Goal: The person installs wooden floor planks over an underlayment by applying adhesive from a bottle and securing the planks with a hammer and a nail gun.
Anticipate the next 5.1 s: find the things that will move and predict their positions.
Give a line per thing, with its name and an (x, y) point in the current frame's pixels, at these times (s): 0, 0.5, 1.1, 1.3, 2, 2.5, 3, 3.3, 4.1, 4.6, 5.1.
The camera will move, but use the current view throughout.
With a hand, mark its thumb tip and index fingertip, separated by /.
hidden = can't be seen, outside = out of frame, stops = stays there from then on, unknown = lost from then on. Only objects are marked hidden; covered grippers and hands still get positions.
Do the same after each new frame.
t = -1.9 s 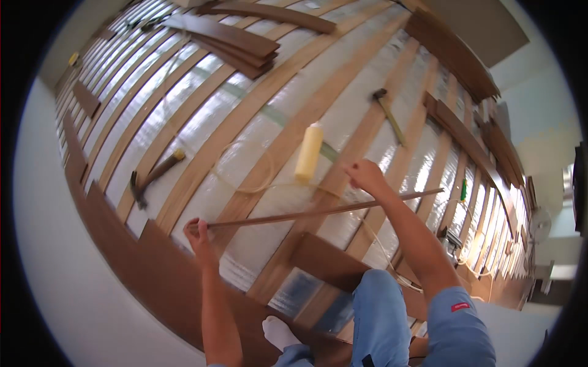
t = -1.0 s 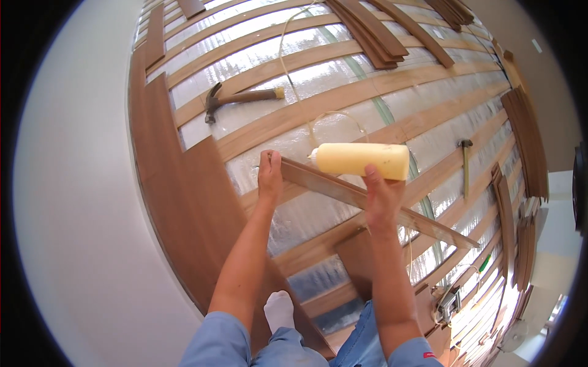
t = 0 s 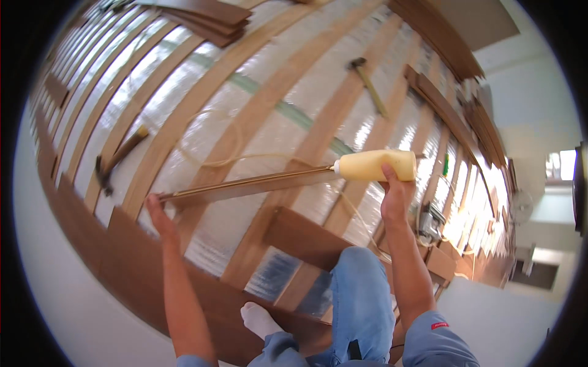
yellow glue bottle: (375, 166) (443, 165) (438, 171) (432, 169) (421, 176) stops
long brown floor plank: (299, 178) (309, 176) (295, 178) (293, 180) (301, 186) (287, 187) (298, 237) (302, 280) (312, 293) (314, 301) (294, 295)
left hand: (151, 198)/(157, 194) (133, 200)/(140, 197) (144, 200)/(134, 199) (137, 199)/(132, 202) (138, 206)/(141, 201) (154, 211)/(162, 205) (143, 216)/(150, 211) (150, 227)/(158, 224) (176, 251)/(175, 237) (196, 257)/(191, 252) (228, 282)/(213, 259)
right hand: (385, 165)/(391, 156) (453, 163)/(456, 162) (452, 171)/(446, 170) (447, 169)/(439, 167) (434, 176)/(422, 175) (406, 162)/(400, 164) (410, 262)/(406, 260) (380, 313)/(377, 313) (375, 312)/(381, 306) (376, 315)/(382, 309) (372, 315)/(381, 308)

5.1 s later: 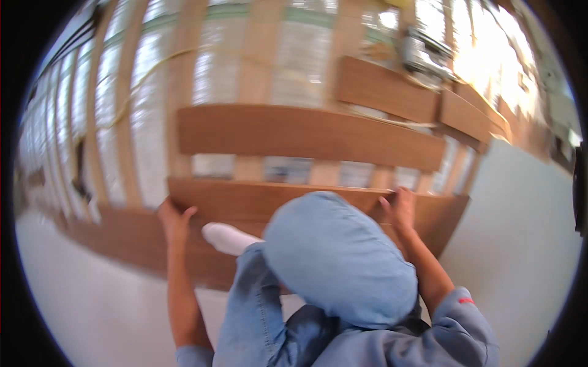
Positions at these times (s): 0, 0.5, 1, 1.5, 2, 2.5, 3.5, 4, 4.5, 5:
long brown floor plank: (280, 195) (296, 199) (298, 200) (291, 200) (305, 204) stops
long brown floor plank: (312, 133) (312, 133) (312, 133) (306, 133) (293, 125) (283, 122) (283, 122) (283, 122) (328, 137) (341, 127)
claw hammer with brown handle: (80, 168) (80, 168) (80, 168) (80, 168) (80, 168) (80, 168) (82, 191) (260, 146) (379, 183) (389, 198)
left hand: (193, 210)/(170, 195) (192, 206)/(169, 199) (186, 207)/(170, 202) (180, 199)/(171, 198) (173, 168)/(168, 168) (151, 193)/(148, 193) (160, 194)/(155, 193) (150, 194)/(150, 194) (284, 160)/(295, 112) (274, 140)/(302, 105)
right hand: (384, 200)/(395, 190) (384, 202)/(395, 190) (380, 205)/(392, 193) (360, 165)/(359, 126) (360, 159)/(356, 117) (294, 44)/(291, 23) (100, 175)/(99, 165) (280, 161)/(281, 142) (374, 192)/(381, 184) (385, 202)/(390, 200)

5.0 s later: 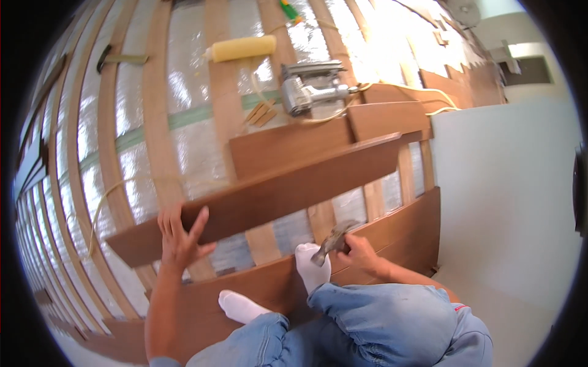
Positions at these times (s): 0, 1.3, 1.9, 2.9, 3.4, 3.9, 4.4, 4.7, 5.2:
long brown floor plank: (271, 196) (236, 128) stops
claw hammer with brown handle: (340, 244) (303, 214) (309, 221) (293, 236) (369, 190) (387, 197) (387, 197) (386, 199) (375, 200)
left hand: (207, 242)/(206, 210) (203, 276)/(196, 282) (202, 277)/(197, 283) (193, 283)/(192, 281) (204, 292)/(190, 282) (202, 293)/(187, 282) (202, 293)/(188, 282) (203, 293)/(189, 282) (212, 291)/(197, 279)
right hand: (336, 250)/(342, 245) (306, 218)/(304, 213) (310, 219)/(307, 214) (294, 243)/(299, 237) (358, 190)/(357, 184) (371, 197)/(368, 193) (376, 200)/(370, 195) (377, 202)/(372, 198) (384, 203)/(372, 192)

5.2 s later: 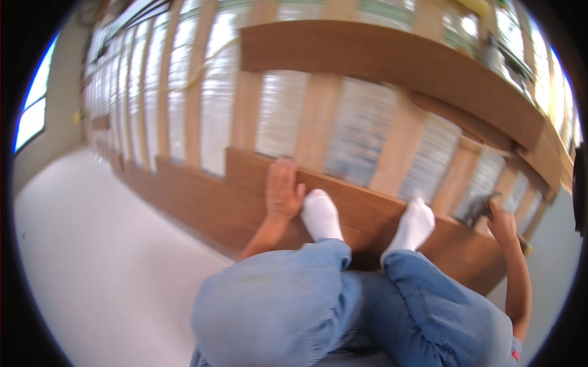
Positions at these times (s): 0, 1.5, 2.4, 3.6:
claw hammer with brown handle: (489, 213) (417, 117) (227, 146) (217, 94)
left hand: (300, 184)/(294, 164) (233, 176)/(223, 172) (264, 196)/(252, 185) (269, 198)/(257, 185)
right hand: (491, 221)/(490, 204) (416, 137)/(415, 112) (243, 157)/(231, 138) (236, 99)/(219, 86)

